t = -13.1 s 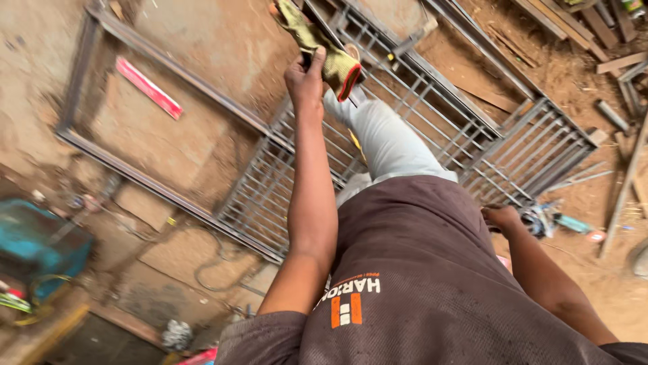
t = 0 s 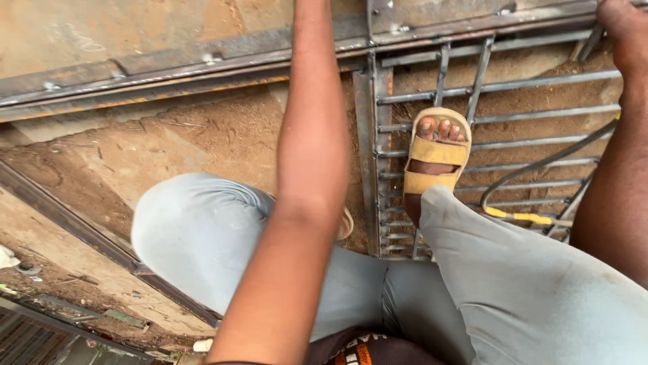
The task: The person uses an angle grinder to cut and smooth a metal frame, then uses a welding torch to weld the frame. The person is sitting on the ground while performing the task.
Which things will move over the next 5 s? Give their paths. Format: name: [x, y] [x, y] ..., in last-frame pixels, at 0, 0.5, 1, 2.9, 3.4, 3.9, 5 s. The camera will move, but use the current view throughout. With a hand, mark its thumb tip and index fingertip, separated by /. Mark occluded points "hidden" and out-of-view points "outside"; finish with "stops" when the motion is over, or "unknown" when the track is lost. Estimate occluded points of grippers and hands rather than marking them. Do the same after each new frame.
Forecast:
welding electrode holder with cable: [592, 39] outside outside outside outside outside outside
right hand: [598, 5]/[619, 5] [587, 12]/outside [591, 1]/outside outside unknown

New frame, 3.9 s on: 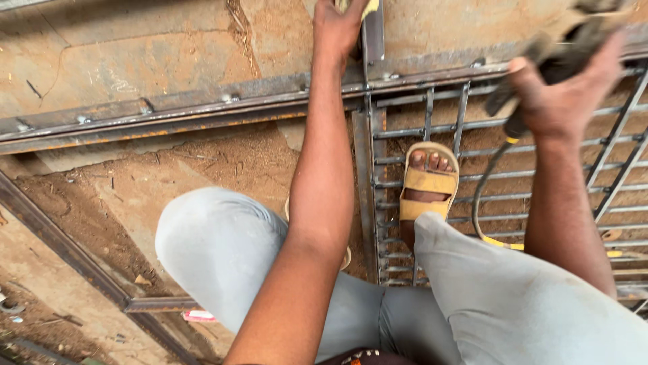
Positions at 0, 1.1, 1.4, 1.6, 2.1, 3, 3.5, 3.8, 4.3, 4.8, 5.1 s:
yellow and orange work glove: [356, 7] outside outside outside outside outside stops
welding electrode holder with cable: [569, 51] outside [451, 1] [452, 0] [446, 2] [447, 2] outside outside [437, 1] stops
left hand: outside outside/[369, 2] outside outside/[370, 0] outside/[365, 2] [378, 0]/[371, 4] outside outside outside/[372, 2] outside/[374, 0] outside
right hand: [519, 70]/[580, 23] [421, 39]/outside [416, 39]/outside [417, 40]/outside [413, 44]/outside [416, 43]/outside [431, 32]/outside [426, 34]/outside [423, 44]/outside [423, 42]/outside [418, 43]/outside

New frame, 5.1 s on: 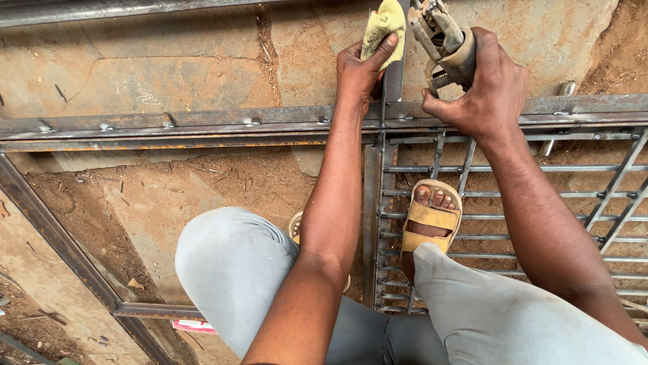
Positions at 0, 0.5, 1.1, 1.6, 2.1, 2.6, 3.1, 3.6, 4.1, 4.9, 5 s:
yellow and orange work glove: [385, 33] [384, 34] [384, 32] [385, 33] [383, 35] [384, 29] [386, 30] [388, 31] [387, 30] [346, 31] [286, 40]
welding electrode holder with cable: [450, 49] [453, 50] [451, 47] [450, 48] [451, 46] [452, 46] [465, 42] [457, 44] [455, 42] [487, 55] [473, 56]
left hand: [400, 37]/[390, 40] [400, 37]/[392, 38] [399, 36]/[392, 39] [403, 35]/[390, 31] [400, 30]/[396, 24] [403, 28]/[401, 24] [402, 29]/[399, 30] [405, 31]/[398, 33] [406, 30]/[392, 30] [343, 28]/[338, 31] [279, 44]/[295, 42]
right hand: [429, 85]/[471, 30] [430, 84]/[473, 35] [428, 84]/[471, 34] [429, 90]/[469, 37] [427, 88]/[469, 36] [426, 85]/[471, 31] [435, 79]/[480, 29] [431, 84]/[474, 34] [431, 82]/[472, 33] [449, 87]/[496, 48] [437, 89]/[482, 51]

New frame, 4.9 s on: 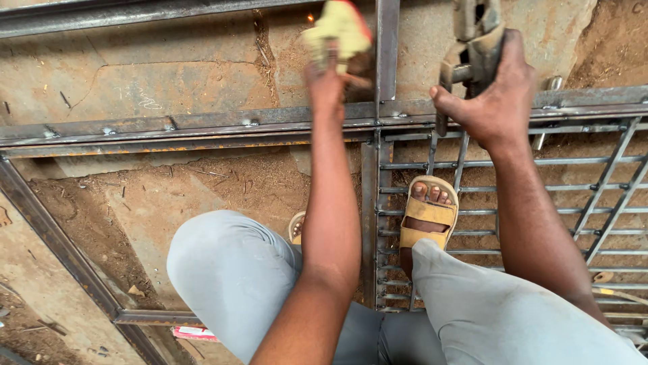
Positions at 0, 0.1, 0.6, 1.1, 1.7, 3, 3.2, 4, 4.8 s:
yellow and orange work glove: [337, 35] [279, 45] [218, 75] [213, 245] [227, 309] outside outside outside [139, 343]
welding electrode holder with cable: [476, 53] [462, 54] [487, 138] [470, 218] [477, 311] outside outside [310, 303] [297, 248]
left hand: [334, 31]/[329, 36] [273, 49]/[288, 48] [204, 74]/[227, 63] [206, 260]/[210, 235] [227, 313]/[226, 300] outside outside outside [136, 352]/[135, 334]
right hand: [440, 86]/[484, 45] [429, 88]/[470, 49] [442, 163]/[489, 125] [418, 235]/[486, 189] [424, 337]/[486, 311] outside outside [337, 337]/[336, 297] [316, 267]/[300, 236]

